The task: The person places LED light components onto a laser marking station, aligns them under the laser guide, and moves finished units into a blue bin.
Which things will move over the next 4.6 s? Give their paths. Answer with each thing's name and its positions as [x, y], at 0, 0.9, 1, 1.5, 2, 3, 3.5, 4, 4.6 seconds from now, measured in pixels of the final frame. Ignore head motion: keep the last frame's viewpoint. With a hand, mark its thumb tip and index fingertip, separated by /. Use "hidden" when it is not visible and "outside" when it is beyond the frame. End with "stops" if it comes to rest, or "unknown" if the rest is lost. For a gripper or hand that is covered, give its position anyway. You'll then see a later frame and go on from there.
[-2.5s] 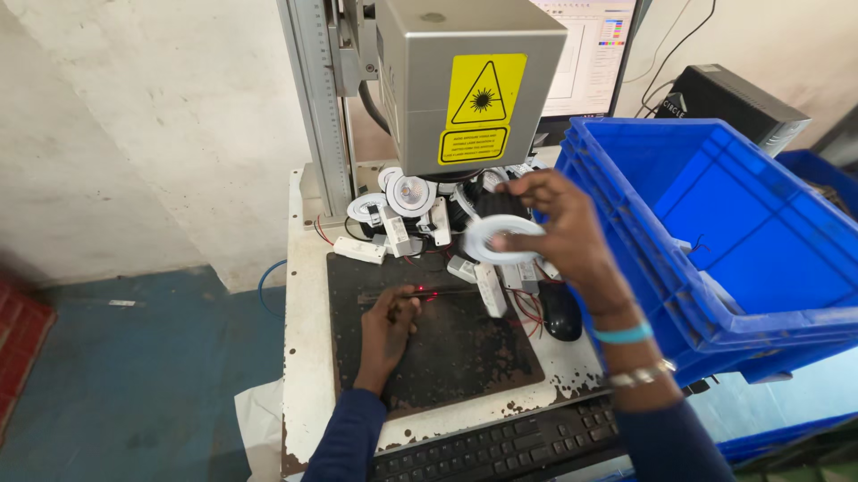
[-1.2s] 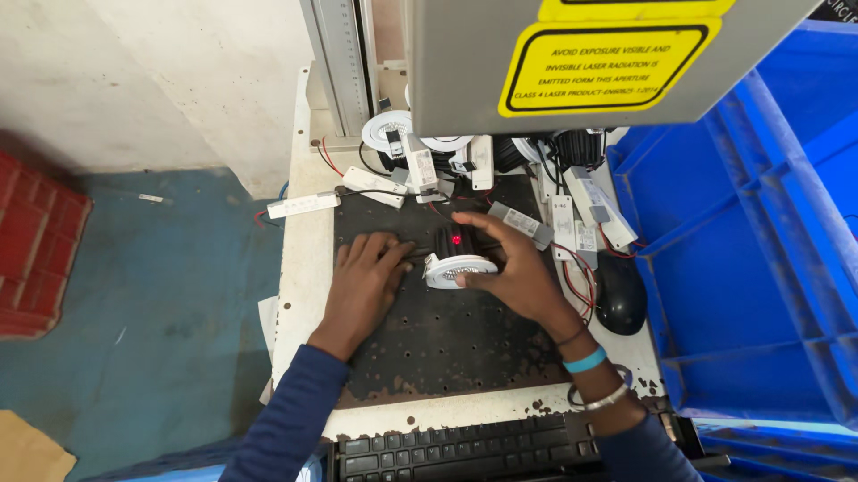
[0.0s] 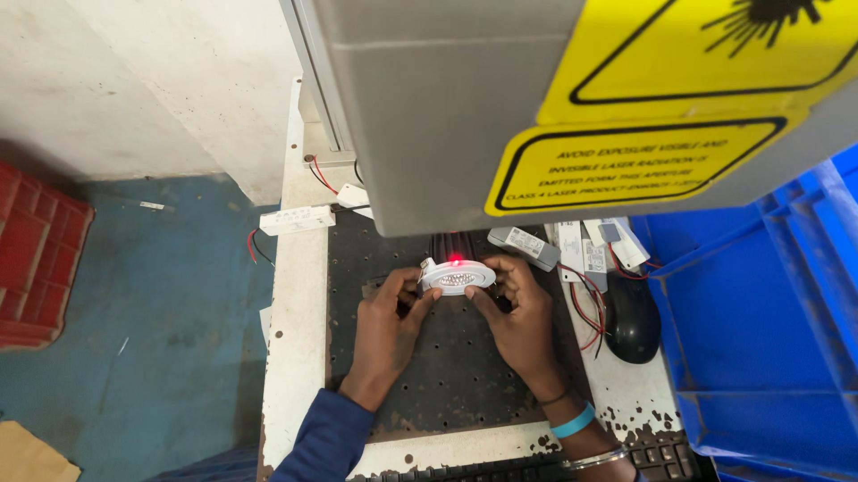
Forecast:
right hand: [468, 289]/[483, 264] [468, 287]/[483, 269] [468, 289]/[483, 269] [469, 289]/[482, 265] [468, 289]/[482, 266] [467, 288]/[482, 263] [465, 288]/[480, 261] [580, 428]/[595, 418] [553, 465]/[558, 450]

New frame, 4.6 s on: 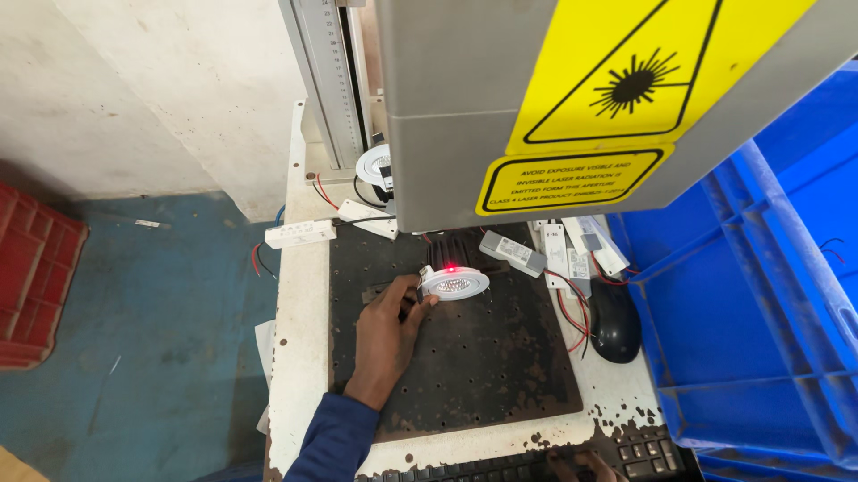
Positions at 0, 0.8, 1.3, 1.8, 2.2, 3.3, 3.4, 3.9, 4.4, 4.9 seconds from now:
right hand: [549, 466]/[554, 451] [559, 463]/[555, 445] [556, 455]/[559, 451] [560, 464]/[551, 445] [560, 460]/[550, 441] [561, 454]/[554, 448] [561, 460]/[552, 444] [561, 460]/[551, 443] [562, 458]/[554, 444] [505, 355]/[531, 312]

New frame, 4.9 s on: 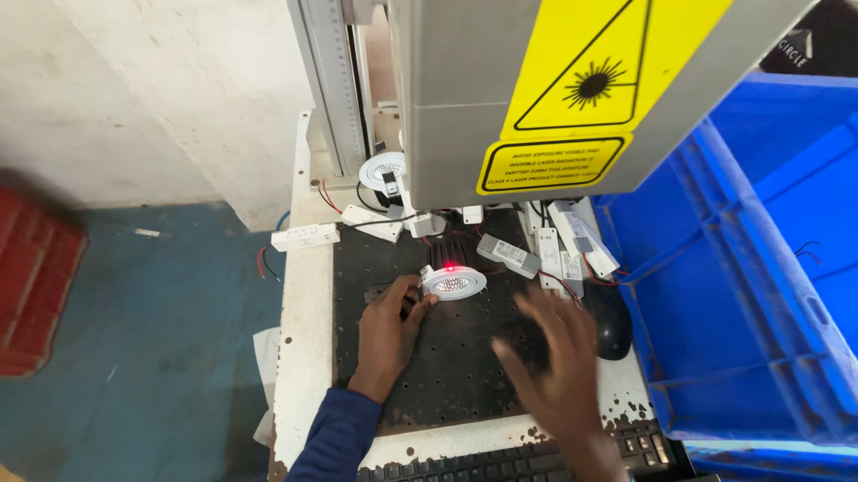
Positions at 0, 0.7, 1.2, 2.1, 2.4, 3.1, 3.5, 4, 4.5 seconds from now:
white LED downlight with black heatsink and wired driver: [453, 270] [621, 306] outside hidden hidden hidden hidden hidden hidden
white LED downlight with black heatsink and wired driver: hidden hidden [548, 146] hidden hidden outside outside [460, 295] [445, 291]
left hand: [435, 299]/[420, 283] [430, 303]/[421, 294] [435, 299]/[427, 284] [433, 302]/[427, 286] [427, 302]/[422, 288] [473, 332]/[430, 268] outside/[574, 475] [404, 252]/[388, 219] [406, 290]/[410, 272]
right hand: [502, 349]/[526, 308] [591, 301]/[650, 254] [818, 297]/[844, 272] [759, 125]/[758, 101] [527, 160]/[526, 139] [808, 230]/outside [749, 395]/outside [436, 321]/[464, 258] [449, 301]/[460, 266]

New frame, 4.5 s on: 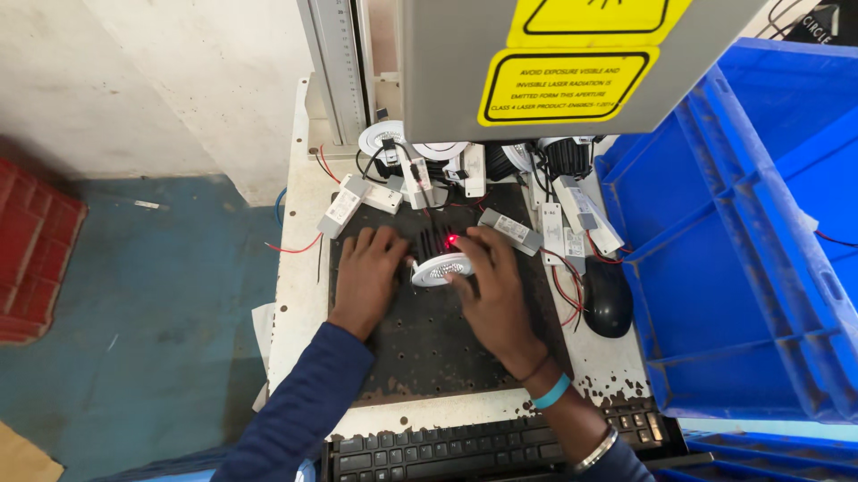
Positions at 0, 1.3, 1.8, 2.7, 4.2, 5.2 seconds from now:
white LED downlight with black heatsink and wired driver: [441, 258] [450, 244] stops
left hand: [402, 262]/[407, 244] [439, 269]/[421, 241] stops
right hand: [446, 273]/[458, 237] [463, 262]/[473, 245] [461, 258]/[473, 241] [458, 261]/[472, 239] [546, 452]/[558, 440] [545, 449]/[555, 422]

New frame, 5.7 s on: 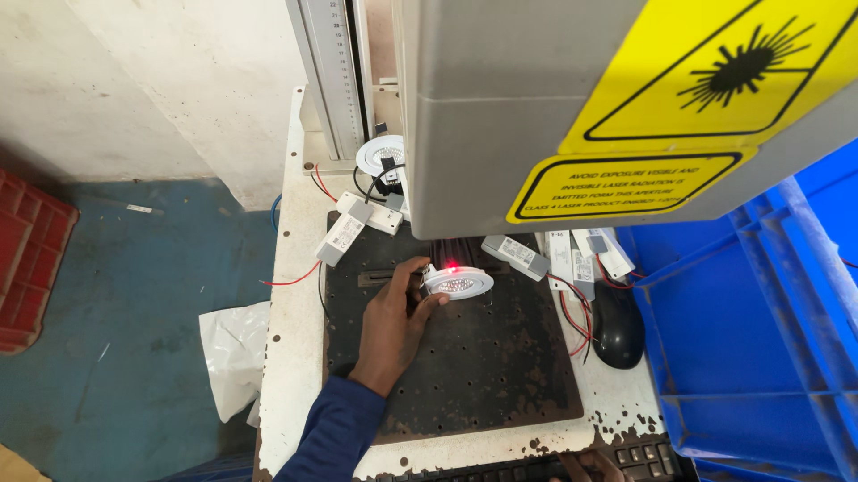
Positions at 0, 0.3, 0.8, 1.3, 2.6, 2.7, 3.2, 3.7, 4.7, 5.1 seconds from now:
white LED downlight with black heatsink and wired driver: [457, 273] [456, 273] [457, 274] [456, 274] [448, 278] [445, 288] outside outside [742, 265] [755, 291]
left hand: [444, 298]/[422, 259] [444, 298]/[421, 258] [444, 300]/[421, 260] [444, 299]/[421, 259] [441, 306]/[416, 255] [434, 310]/[415, 254] [443, 303]/[432, 281] [443, 299]/[434, 274] [405, 290]/[397, 278] [436, 300]/[427, 287]
right hand: [551, 476]/[560, 447] [549, 474]/[561, 447] [550, 474]/[559, 445] [548, 474]/[564, 447] [440, 301]/[445, 211] [439, 311]/[445, 220] [731, 368]/outside outside [738, 262]/[722, 240] [750, 249]/[739, 236]

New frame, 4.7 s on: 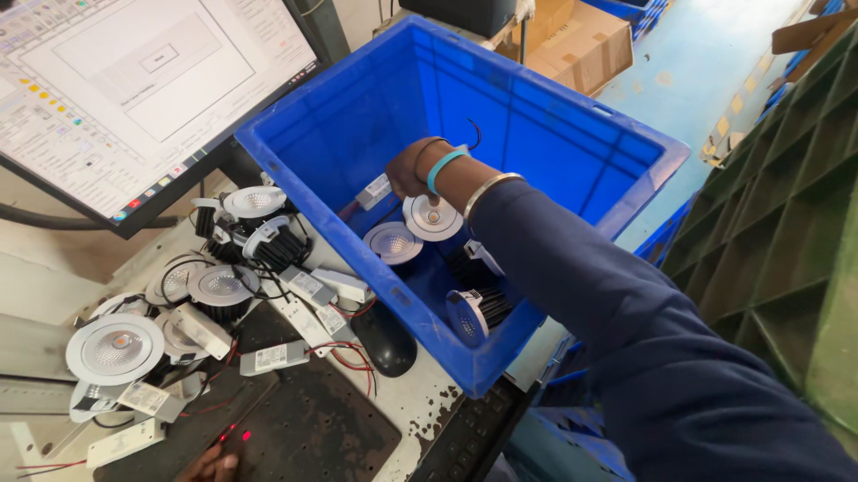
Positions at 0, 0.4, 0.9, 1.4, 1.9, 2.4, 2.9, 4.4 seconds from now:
white LED downlight with black heatsink and wired driver: [433, 214] [457, 222] hidden hidden hidden hidden hidden hidden
white LED downlight with black heatsink and wired driver: [115, 351] [115, 351] [108, 352] [101, 354] [231, 443] [291, 377] [231, 378] [221, 420]
left hand: [234, 437]/[221, 432] [225, 452]/[213, 444] [188, 465]/outside [174, 471]/outside [148, 432]/[52, 442] [72, 382]/[21, 379] [172, 469]/[126, 441] [205, 461]/[163, 461]
right hand: [433, 211]/[419, 199] [426, 201]/[422, 191] [189, 419]/[188, 382] [76, 382]/[52, 353] [214, 477]/[196, 476] [260, 458]/[248, 384] [206, 425]/[205, 402] [204, 453]/[207, 408]

